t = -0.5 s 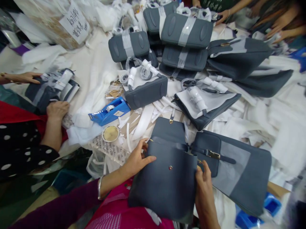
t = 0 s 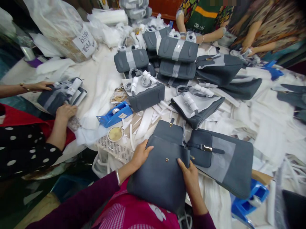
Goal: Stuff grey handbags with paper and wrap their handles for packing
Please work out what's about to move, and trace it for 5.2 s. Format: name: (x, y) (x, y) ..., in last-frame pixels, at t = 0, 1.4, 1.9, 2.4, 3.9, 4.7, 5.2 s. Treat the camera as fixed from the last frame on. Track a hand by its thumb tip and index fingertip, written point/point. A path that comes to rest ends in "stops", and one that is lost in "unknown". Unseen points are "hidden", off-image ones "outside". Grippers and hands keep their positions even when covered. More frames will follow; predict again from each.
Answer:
left hand: (153, 146)/(151, 146) (165, 157)/(170, 147) (168, 166)/(172, 151) (168, 161)/(172, 149) stops
right hand: (181, 159)/(181, 157) (166, 157)/(168, 148) (183, 173)/(172, 162) outside (260, 155)/(256, 155) (261, 161)/(257, 160) (270, 159)/(265, 158)

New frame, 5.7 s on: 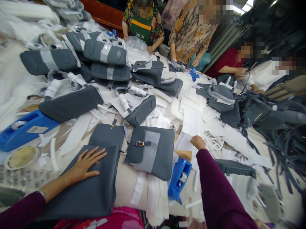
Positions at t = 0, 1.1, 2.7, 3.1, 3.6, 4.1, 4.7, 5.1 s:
thin white tissue sheet: (186, 141) (139, 148) (89, 161) (88, 164) (89, 162) (93, 165) (93, 170) (95, 172)
left hand: (100, 172)/(106, 154) (96, 178)/(102, 158) unknown
right hand: (194, 140)/(193, 139) (137, 149)/(138, 146) (81, 172)/(79, 156) (77, 175)/(76, 158) (79, 175)/(80, 163) (97, 154)/(97, 149) (96, 154)/(108, 149) (98, 156)/(107, 153)

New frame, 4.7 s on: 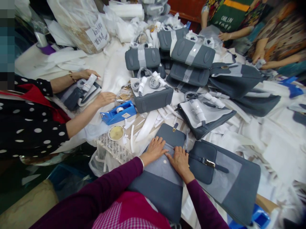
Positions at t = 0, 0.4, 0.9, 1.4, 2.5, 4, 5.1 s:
grey handbag with flap: (160, 173) (160, 173) (160, 173) (160, 173) (160, 173) (160, 182) (162, 177)
narrow white foam strip: (132, 139) (132, 139) (132, 139) (156, 124) hidden hidden hidden
right hand: (167, 153)/(174, 151) (168, 155)/(173, 154) (142, 145)/(138, 143) (159, 135)/(158, 131) (175, 145)/(173, 143) (162, 164)/(165, 166) (164, 167)/(165, 169)

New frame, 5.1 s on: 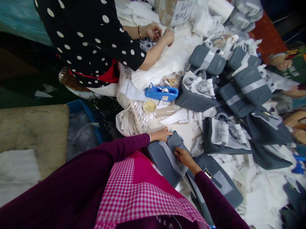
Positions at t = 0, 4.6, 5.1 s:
grey handbag with flap: (167, 159) (205, 135) (205, 135)
grey handbag with wrapped handles: (226, 135) (225, 142) (228, 122)
right hand: (176, 153)/(175, 155) (230, 150)/(230, 151) (243, 133)/(243, 133)

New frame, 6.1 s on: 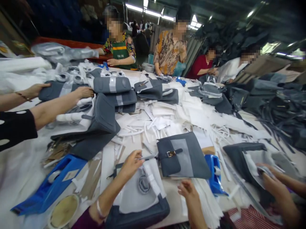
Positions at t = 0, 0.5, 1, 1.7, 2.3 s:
grey handbag with gold buckle: (183, 156) (190, 156) (191, 147) (170, 121) (171, 160)
left hand: (144, 160)/(143, 152) (174, 141)/(174, 135) (170, 140)/(173, 139) (156, 124)/(152, 117) (145, 163)/(146, 160)
right hand: (178, 184)/(179, 183) (187, 172)/(185, 167) unknown

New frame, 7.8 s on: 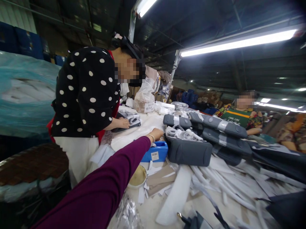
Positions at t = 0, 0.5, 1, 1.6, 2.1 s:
brown hang tag with string: hidden (152, 107) (225, 99) hidden hidden
left hand: (159, 138)/(161, 137) (152, 111)/(153, 106) (205, 98)/(206, 95) unknown

